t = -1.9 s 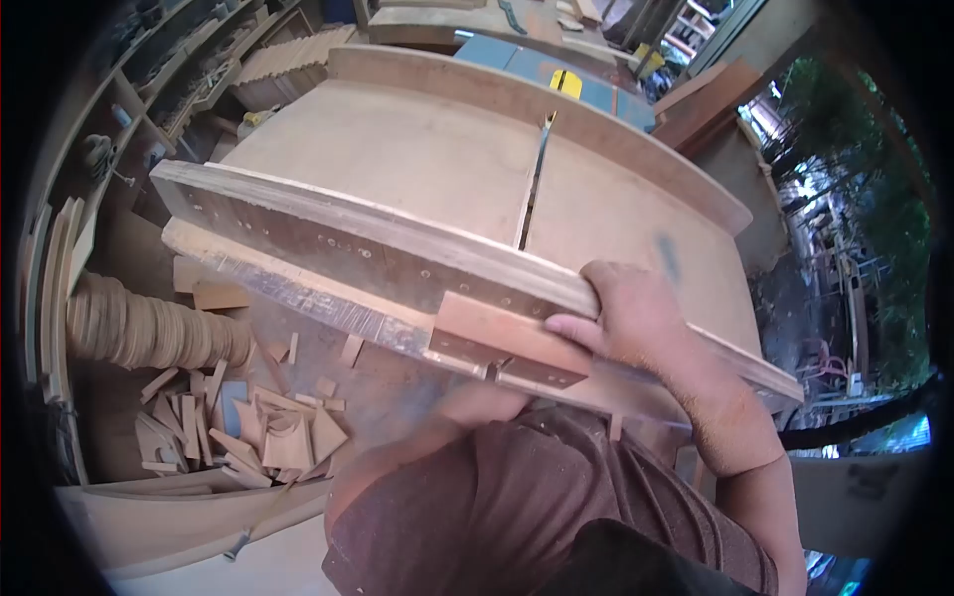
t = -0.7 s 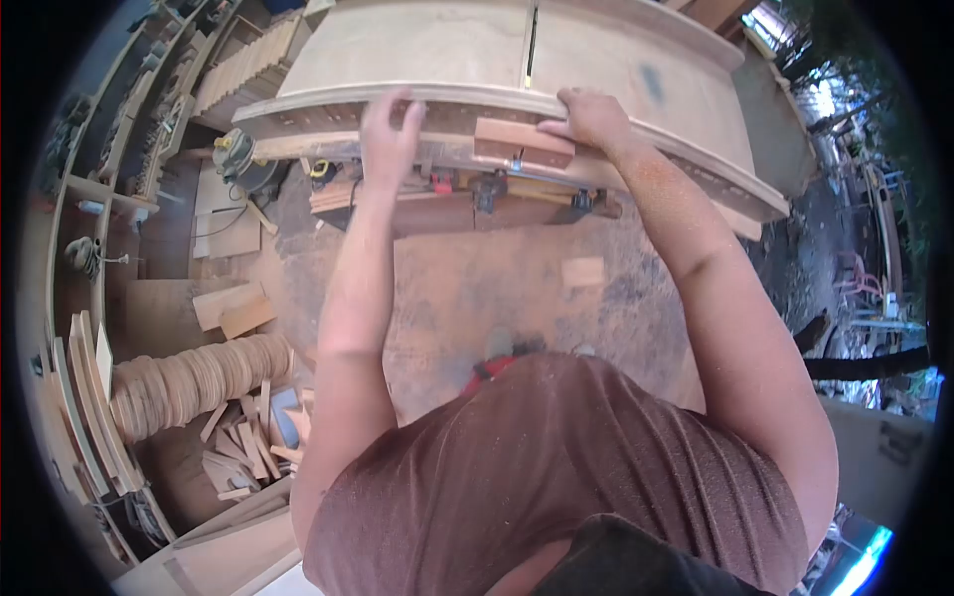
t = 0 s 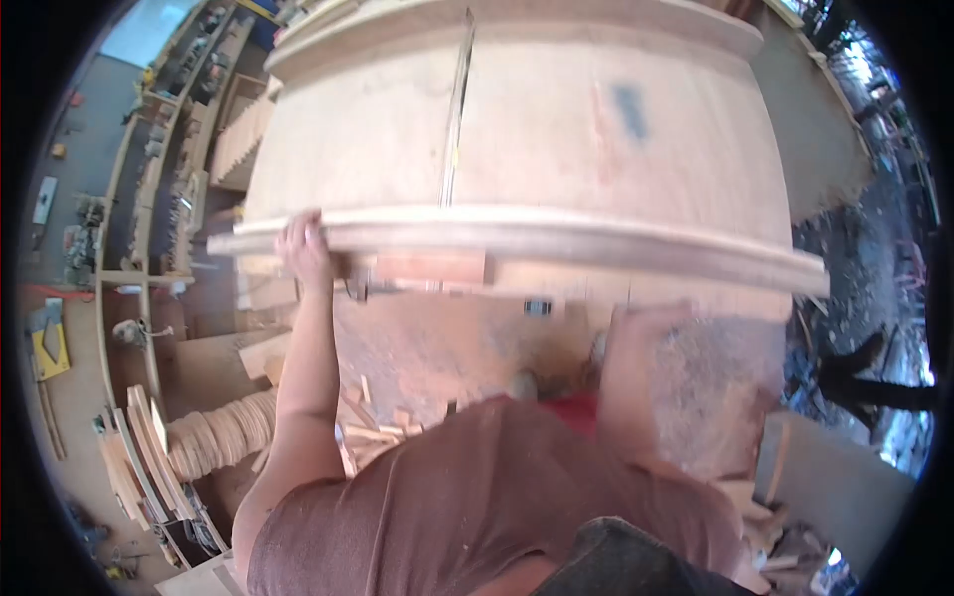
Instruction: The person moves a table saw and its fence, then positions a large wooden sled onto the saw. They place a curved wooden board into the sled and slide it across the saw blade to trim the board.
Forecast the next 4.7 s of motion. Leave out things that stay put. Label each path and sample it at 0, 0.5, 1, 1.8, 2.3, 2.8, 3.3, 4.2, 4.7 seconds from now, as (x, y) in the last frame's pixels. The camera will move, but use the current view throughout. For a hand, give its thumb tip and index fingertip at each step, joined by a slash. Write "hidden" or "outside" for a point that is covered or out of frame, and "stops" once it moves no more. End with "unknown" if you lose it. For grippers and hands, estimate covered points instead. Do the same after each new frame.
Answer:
large plywood crosscut sled: (514, 149) (522, 125) (482, 104) (426, 85) (481, 85) (481, 101) stops
portable table saw: (499, 301) (510, 233) (467, 251) (417, 241) (479, 202) (453, 235) (432, 224) (494, 243) (482, 269)
left hand: (312, 220)/(317, 208) (325, 196)/(327, 187) (325, 199)/(323, 190) (336, 182)/(332, 174) (357, 175)/(347, 167) (428, 256)/(447, 223) (424, 251)/(445, 218) (454, 241)/(474, 227) (474, 342)/(485, 336)
right hand: (697, 304)/(682, 270) (702, 249)/(678, 232) (678, 245)/(659, 231) (715, 188)/(694, 179) (695, 181)/(674, 175) (669, 196)/(666, 178) (707, 191)/(703, 187) (692, 155)/(677, 156) (687, 164)/(671, 166)

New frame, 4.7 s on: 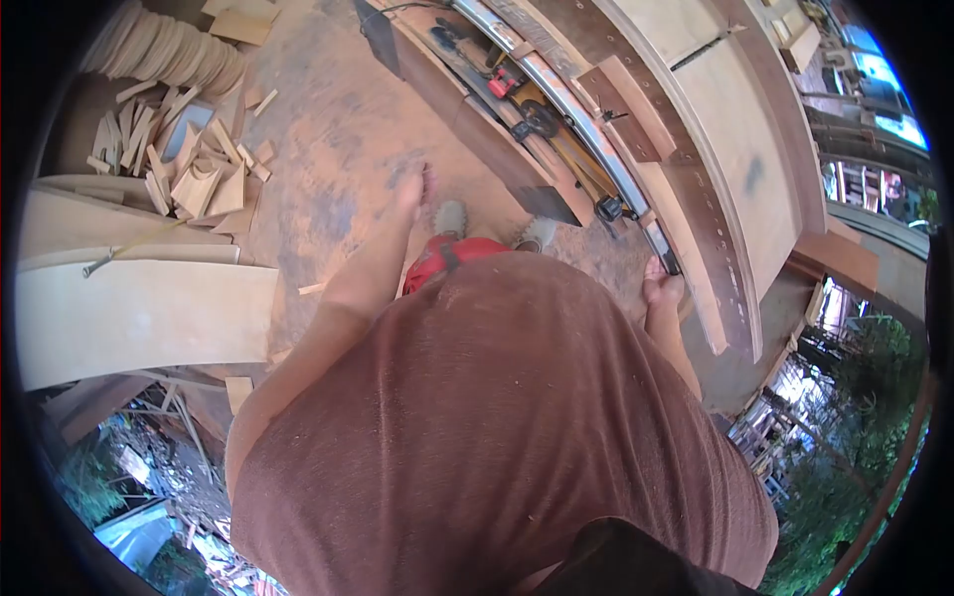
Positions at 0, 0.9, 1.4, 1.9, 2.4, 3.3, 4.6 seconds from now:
large plywood crosscut sled: (693, 82) (693, 82) (639, 37) (635, 28) (627, 40) (658, 94) (658, 94)
portable table saw: (537, 127) (541, 120) (525, 101) (507, 102) (503, 101) (565, 147) (568, 166)
left hand: (420, 156)/(431, 162) outside/(503, 8) outside outside outside (548, 59)/(551, 70) (652, 250)/(638, 231)
right hand: (682, 257)/(673, 245) (690, 262)/(685, 248) (696, 268)/(690, 248) (686, 268)/(681, 260) (672, 269)/(671, 267) (669, 353)/(659, 340) (810, 256)/(804, 243)

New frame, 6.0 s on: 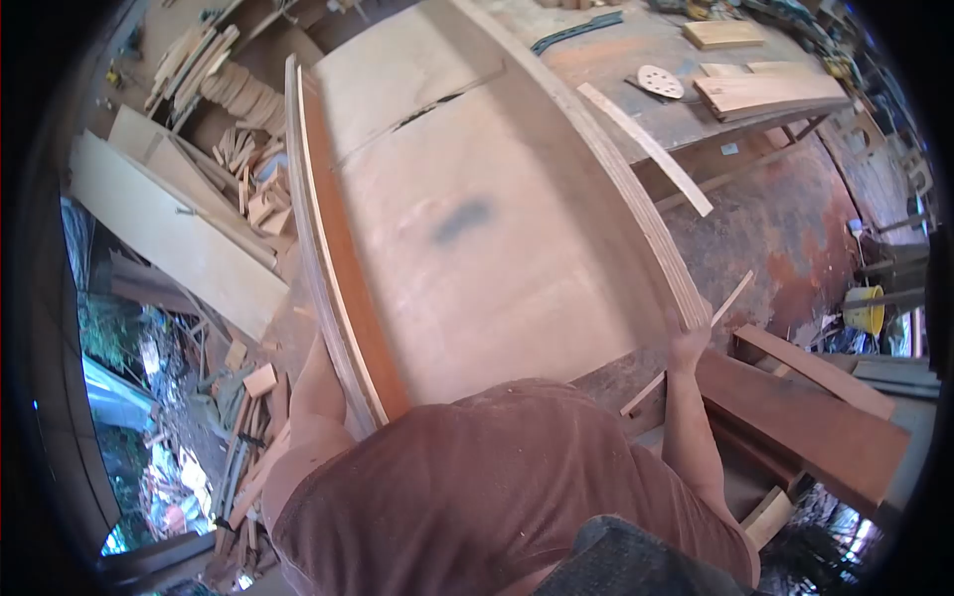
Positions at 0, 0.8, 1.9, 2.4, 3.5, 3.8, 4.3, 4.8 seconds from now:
large plywood crosscut sled: (455, 186) (430, 165) (449, 158) (449, 158) (385, 157) (385, 149) (367, 154) (363, 124)
portable table saw: (325, 242) (325, 242) (325, 242) (325, 242) (337, 191) (347, 194) (356, 196) (367, 203)
right hand: (671, 309)/(690, 295) (646, 280)/(667, 266) (421, 415)/(442, 401) (344, 276)/(356, 268) (316, 280)/(343, 260) (330, 286)/(355, 266) (328, 285)/(351, 265) (318, 270)/(337, 271)

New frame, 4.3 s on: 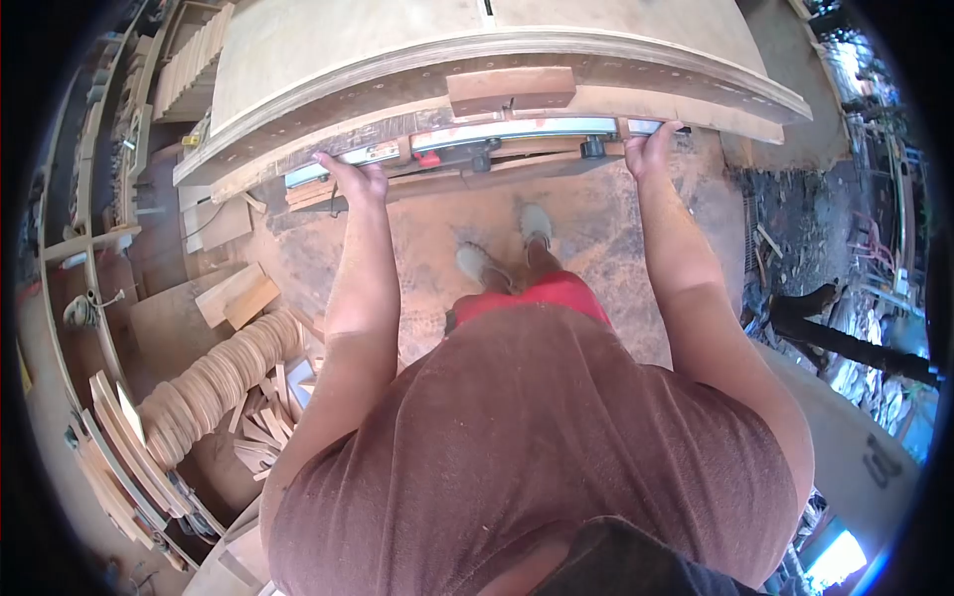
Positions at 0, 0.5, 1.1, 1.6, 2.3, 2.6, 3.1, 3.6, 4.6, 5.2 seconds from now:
large plywood crosscut sled: (492, 42) (471, 6) outside outside outside (485, 8) (511, 6) (563, 12) stops
portable table saw: (477, 149) outside stops
left hand: (315, 152)/(337, 129) (363, 168)/(371, 166) (354, 39)/(344, 55) (342, 3)/(333, 28) outside (361, 49)/(349, 71) unknown
right hand: (681, 118)/(650, 97) (663, 125)/(640, 132) (678, 75)/(687, 41) (663, 42)/(669, 12) outside (677, 91)/(692, 54) (735, 147)/(742, 105) (818, 258)/(822, 246) (822, 107)/(817, 97) outside

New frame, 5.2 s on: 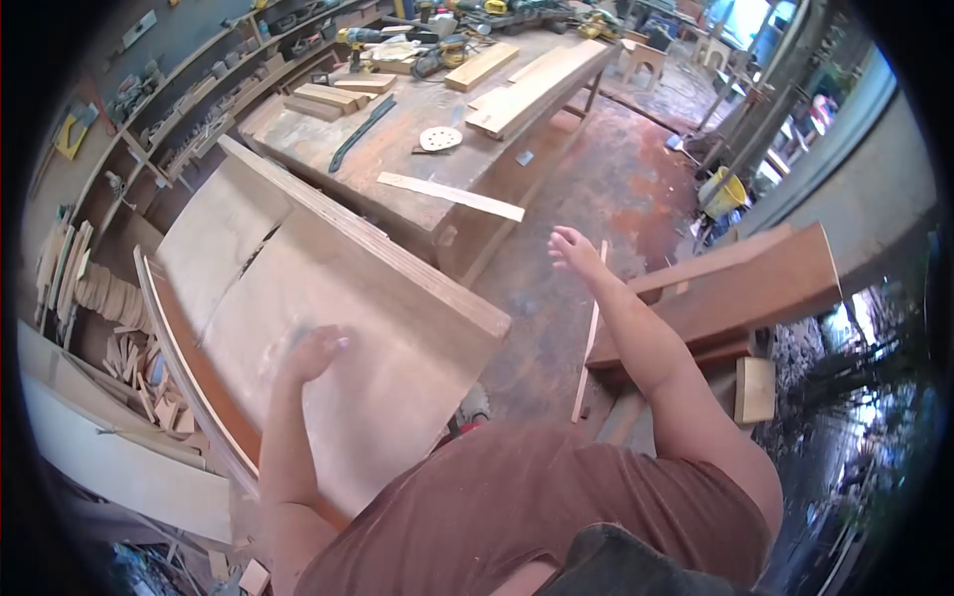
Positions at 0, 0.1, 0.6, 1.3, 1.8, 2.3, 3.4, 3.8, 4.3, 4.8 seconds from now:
long pale wooden board: (540, 83) (540, 83) (541, 83) (558, 100) (573, 122) (624, 157) (306, 352) (358, 367) (371, 371) (364, 416)
left hand: (344, 340)/(335, 330) (360, 337)/(351, 327) (438, 458)/(413, 458) (459, 292)/(432, 274) (490, 344)/(454, 332) (600, 167)/(586, 173) (341, 388)/(364, 385) (319, 429)/(345, 392) outside/(282, 557) outside/(230, 582)
right hand: (552, 236)/(552, 231) (535, 195)/(534, 197) (493, 120)/(487, 138) (531, 151)/(517, 164) (570, 150)/(571, 161) (672, 254)/(671, 245) (561, 379)/(558, 375) (540, 419)/(558, 418) (479, 464)/(510, 455) (401, 517)/(430, 511)

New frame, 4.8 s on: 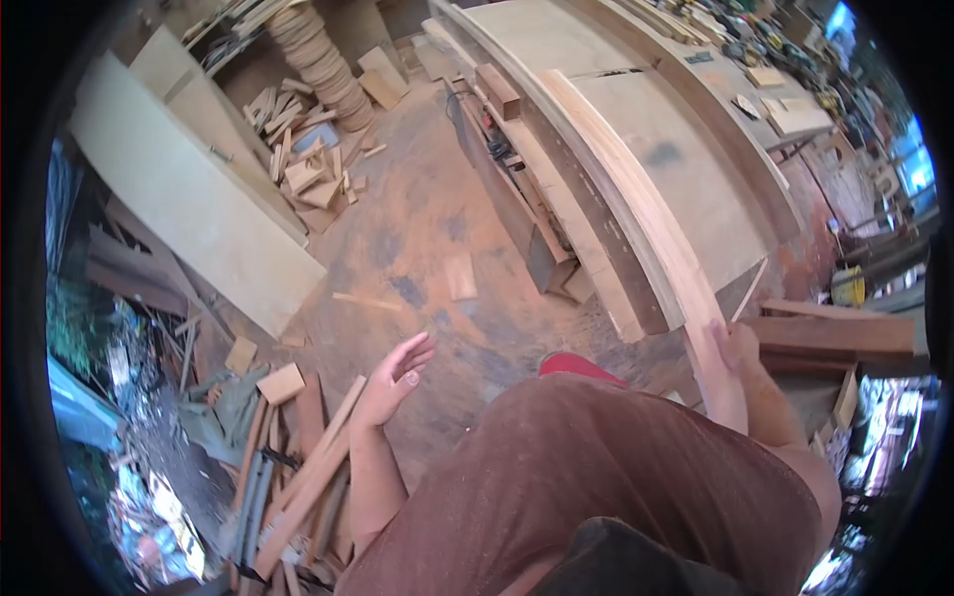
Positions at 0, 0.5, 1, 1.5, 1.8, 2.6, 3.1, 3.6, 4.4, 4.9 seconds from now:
long pale wooden board: (663, 238) (628, 184) (610, 155) (577, 100) (581, 111) (574, 112) (578, 101) (581, 105) (581, 104) hidden
left hand: (421, 370)/(426, 332) (408, 231)/(412, 212) (442, 90)/(448, 94) (460, 109)/(457, 120) (472, 128)/(472, 135) (499, 137)/(502, 143) (504, 136)/(506, 142) (503, 155)/(507, 159) (500, 163)/(507, 161) (503, 166)/(509, 167)
right hand: (719, 315)/(727, 324) (616, 154)/(629, 148) (602, 149)/(619, 150) (547, 104)/(574, 109) (567, 109)/(586, 117) (558, 97)/(577, 110) (559, 97)/(578, 111) (565, 102)/(581, 115) (566, 102)/(580, 114) unknown

